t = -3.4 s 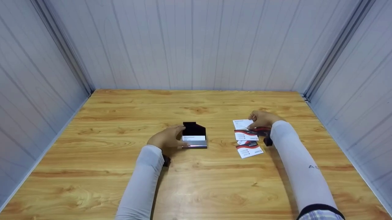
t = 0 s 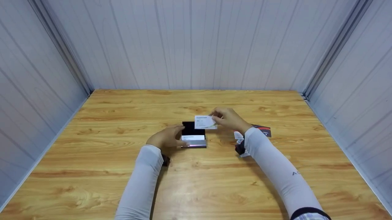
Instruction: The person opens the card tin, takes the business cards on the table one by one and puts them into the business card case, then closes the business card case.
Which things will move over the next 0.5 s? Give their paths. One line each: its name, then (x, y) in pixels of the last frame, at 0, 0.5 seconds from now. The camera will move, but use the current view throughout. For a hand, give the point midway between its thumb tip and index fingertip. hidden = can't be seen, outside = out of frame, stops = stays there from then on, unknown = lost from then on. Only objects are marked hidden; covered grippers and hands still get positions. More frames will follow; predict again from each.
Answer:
white business card: (206, 122) (194, 130)
right hand: (209, 116) (197, 123)

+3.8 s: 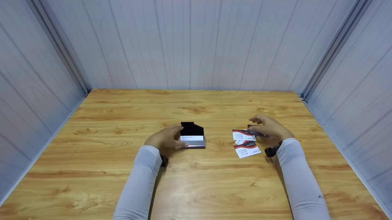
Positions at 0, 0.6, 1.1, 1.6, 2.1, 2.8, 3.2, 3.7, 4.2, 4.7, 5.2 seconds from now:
black business card with red stripe: (258, 131) (258, 130) (258, 131) (258, 131) (257, 130) (246, 125) (231, 122) (211, 127) (194, 131) (192, 134) (193, 135)
right hand: (248, 123) (256, 128) (257, 132) (259, 133) (259, 124) (249, 119) (235, 118) (215, 122) (198, 125) (196, 128) (196, 129)

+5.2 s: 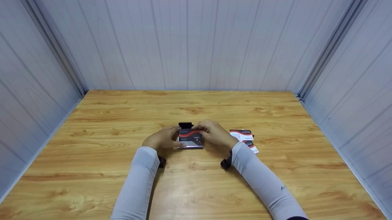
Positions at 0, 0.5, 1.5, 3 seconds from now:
right hand: (194, 130) (193, 133) (194, 136) (229, 123)

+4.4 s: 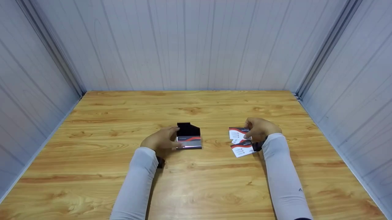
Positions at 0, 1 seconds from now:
right hand: (243, 132) (238, 123)

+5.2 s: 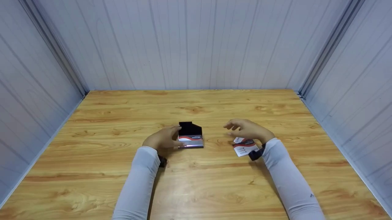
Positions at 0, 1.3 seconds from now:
right hand: (224, 129) (242, 148)

